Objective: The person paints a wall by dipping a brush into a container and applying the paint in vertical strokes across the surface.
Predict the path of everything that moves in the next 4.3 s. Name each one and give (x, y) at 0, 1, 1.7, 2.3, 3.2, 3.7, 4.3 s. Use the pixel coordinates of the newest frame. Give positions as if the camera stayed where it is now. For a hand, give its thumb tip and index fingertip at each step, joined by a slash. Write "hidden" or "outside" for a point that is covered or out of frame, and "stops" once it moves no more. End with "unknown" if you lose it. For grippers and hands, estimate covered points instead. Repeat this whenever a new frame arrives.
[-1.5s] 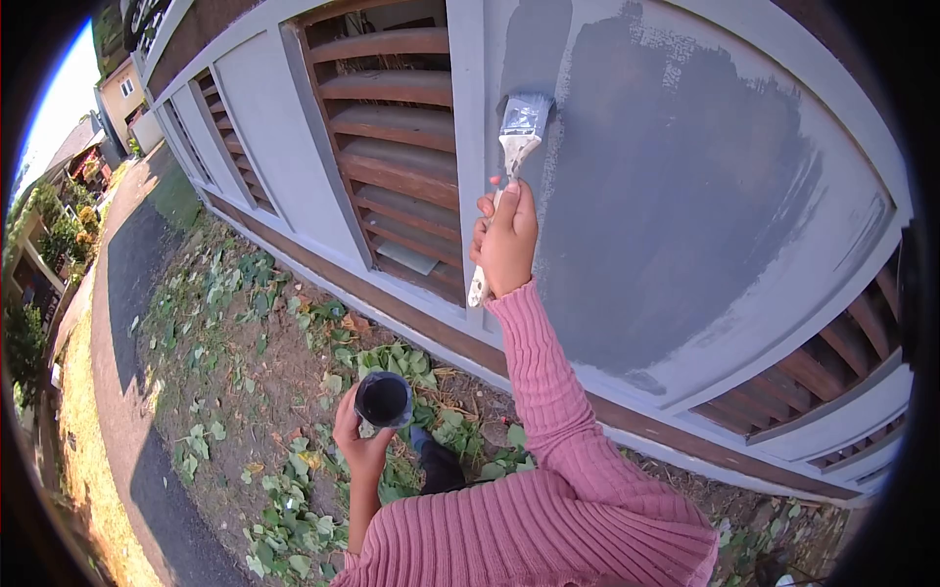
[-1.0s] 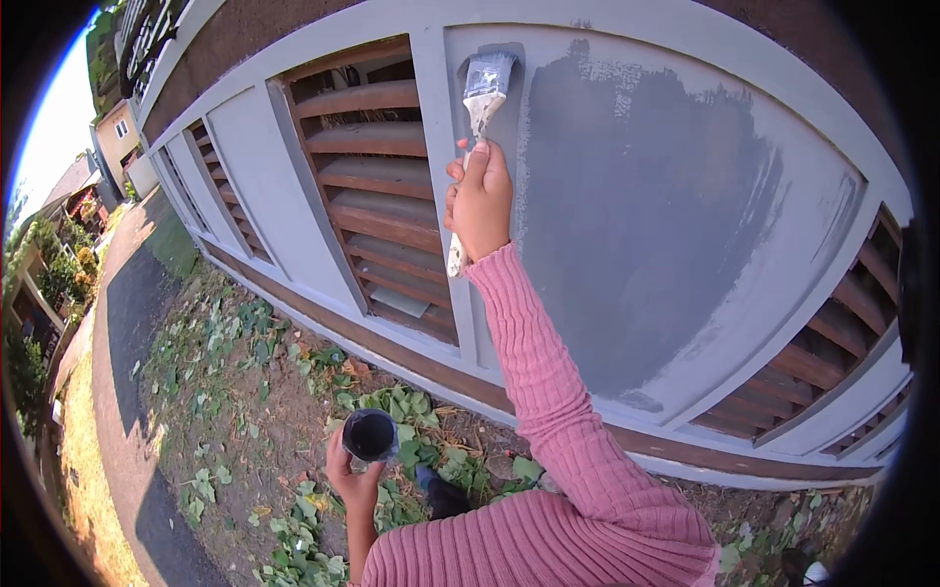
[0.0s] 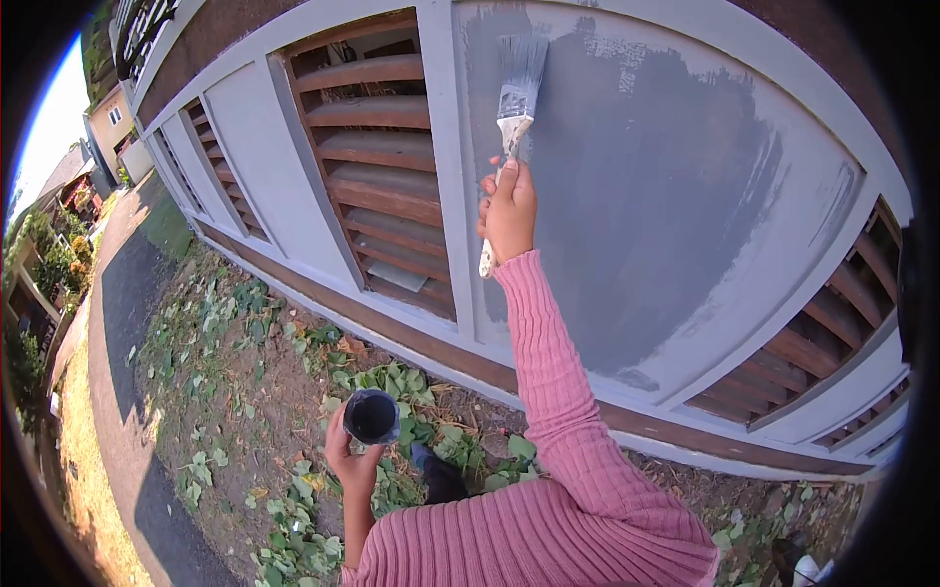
white-handled paintbrush: (510, 147) (507, 291) (505, 151) (523, 180) (510, 342) (508, 393) (507, 352)
cup of dark gray paint: (370, 418) (412, 418) (388, 427) (404, 420) (421, 416) (412, 430) (428, 424)
left hand: (383, 437)/(360, 409) (418, 439)/(400, 404) (401, 443)/(377, 417) (408, 442)/(388, 405) (424, 436)/(407, 399) (415, 450)/(399, 417) (435, 445)/(420, 413)
right hand: (510, 163)/(491, 168) (511, 299)/(495, 309) (509, 161)/(487, 173) (525, 192)/(505, 201) (508, 347)/(506, 351) (507, 393)/(503, 404) (508, 352)/(500, 362)

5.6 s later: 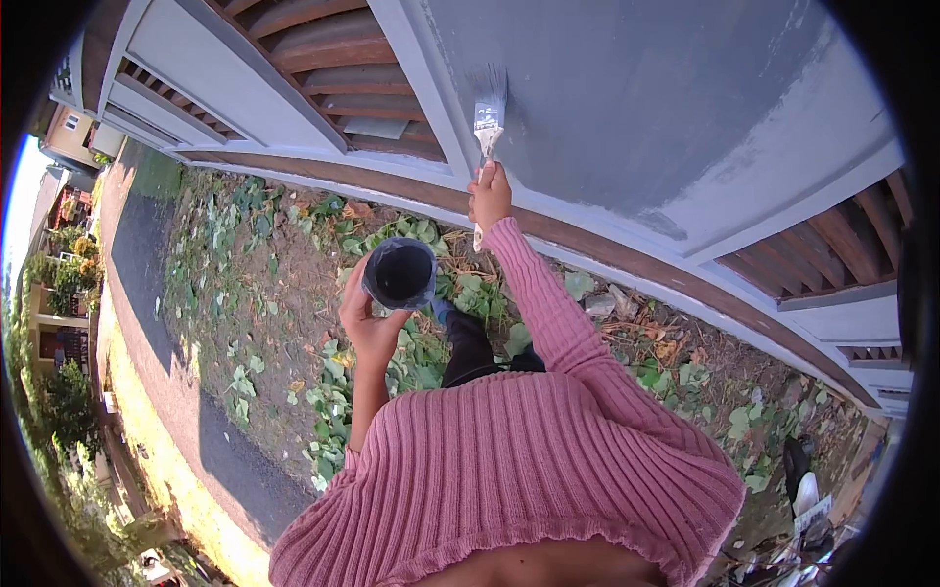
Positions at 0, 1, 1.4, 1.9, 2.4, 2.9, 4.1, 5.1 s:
white-handled paintbrush: (486, 153) (505, 208) (499, 186) (491, 172) (480, 120) (504, 143) (503, 187) (472, 137)
cup of dark gray paint: (399, 274) (392, 278) (393, 277) (389, 277) (381, 286) (406, 271) (411, 271) (397, 280)
left hand: (413, 299)/(387, 263) (404, 303)/(379, 269) (408, 301)/(381, 266) (403, 299)/(377, 267) (400, 309)/(370, 275) (416, 297)/(392, 261) (417, 296)/(397, 261) (408, 306)/(383, 271)
right hand: (487, 162)/(476, 172) (509, 210)/(497, 224) (500, 188)/(492, 202) (494, 175)/(483, 190) (484, 132)/(469, 146) (504, 150)/(493, 161) (503, 189)/(499, 201) (474, 145)/(465, 159)

